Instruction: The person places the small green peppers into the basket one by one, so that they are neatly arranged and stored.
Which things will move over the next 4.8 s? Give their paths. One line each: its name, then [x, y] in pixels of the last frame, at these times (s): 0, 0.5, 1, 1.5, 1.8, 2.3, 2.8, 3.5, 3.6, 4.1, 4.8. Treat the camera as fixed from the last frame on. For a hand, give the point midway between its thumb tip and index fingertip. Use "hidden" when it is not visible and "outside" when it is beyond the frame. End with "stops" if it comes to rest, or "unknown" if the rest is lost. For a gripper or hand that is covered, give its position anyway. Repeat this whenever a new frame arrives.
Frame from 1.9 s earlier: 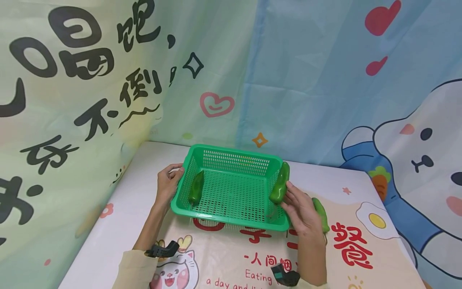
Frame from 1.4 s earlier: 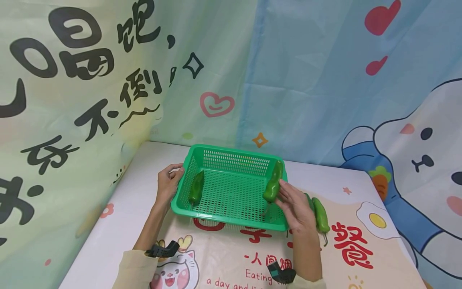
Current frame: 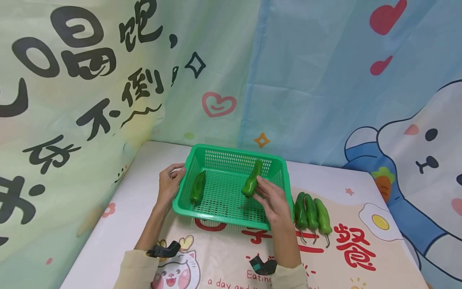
dark green pepper: [252, 180] [245, 181] [239, 182] [234, 183] [229, 183] [217, 183] [210, 183] [208, 184] [209, 183] [207, 185] [208, 189]
right hand: [262, 177] [255, 177] [248, 178] [243, 179] [237, 178] [225, 179] [219, 178] [218, 177] [220, 176] [218, 178] [219, 182]

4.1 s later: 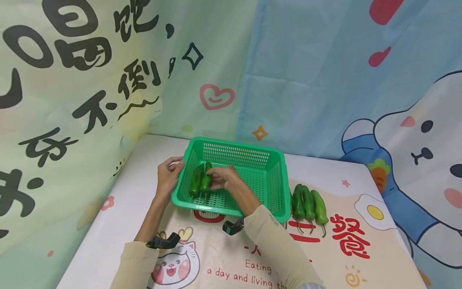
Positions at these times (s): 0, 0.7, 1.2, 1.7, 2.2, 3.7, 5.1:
right hand: [216, 171] [217, 175] [225, 174] [231, 176] [241, 179] [284, 180] [322, 189]

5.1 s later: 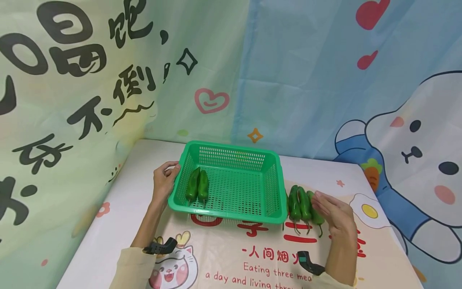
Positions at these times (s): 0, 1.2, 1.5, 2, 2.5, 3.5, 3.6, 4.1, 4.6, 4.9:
right hand: [317, 189] [330, 200] [326, 199] [321, 200] [320, 200] [319, 199] [319, 199] [323, 200] [327, 199] [331, 199]

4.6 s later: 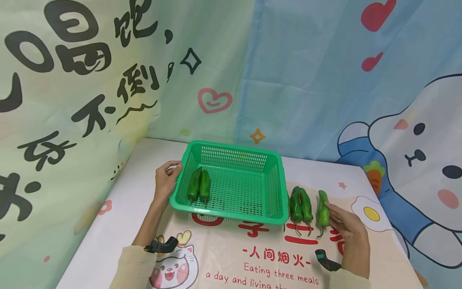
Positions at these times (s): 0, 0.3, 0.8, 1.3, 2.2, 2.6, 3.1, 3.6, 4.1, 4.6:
light green pepper: [323, 210] [325, 208] [322, 204] [317, 201] [307, 194] [305, 191] [299, 189] [290, 185] [282, 181] [274, 178]
right hand: [329, 201] [333, 201] [329, 197] [325, 194] [315, 188] [312, 185] [307, 183] [298, 179] [290, 175] [281, 172]

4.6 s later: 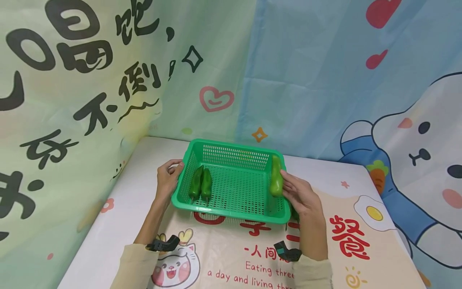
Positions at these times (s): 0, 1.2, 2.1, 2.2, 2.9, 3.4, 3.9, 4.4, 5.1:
light green pepper: [276, 177] [246, 175] [228, 179] [227, 180] [220, 184] [216, 184] stops
right hand: [283, 171] [256, 170] [236, 172] [234, 173] [226, 177] [225, 174] [222, 176] [224, 176] [230, 178]

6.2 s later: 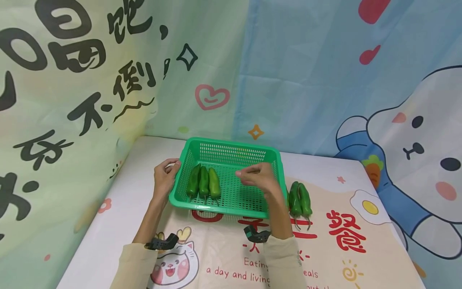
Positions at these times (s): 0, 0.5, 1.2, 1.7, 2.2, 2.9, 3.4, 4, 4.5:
right hand: [244, 172] [260, 172] [281, 173] [293, 177] [301, 181] [311, 186] [316, 190] [316, 196] [313, 197]

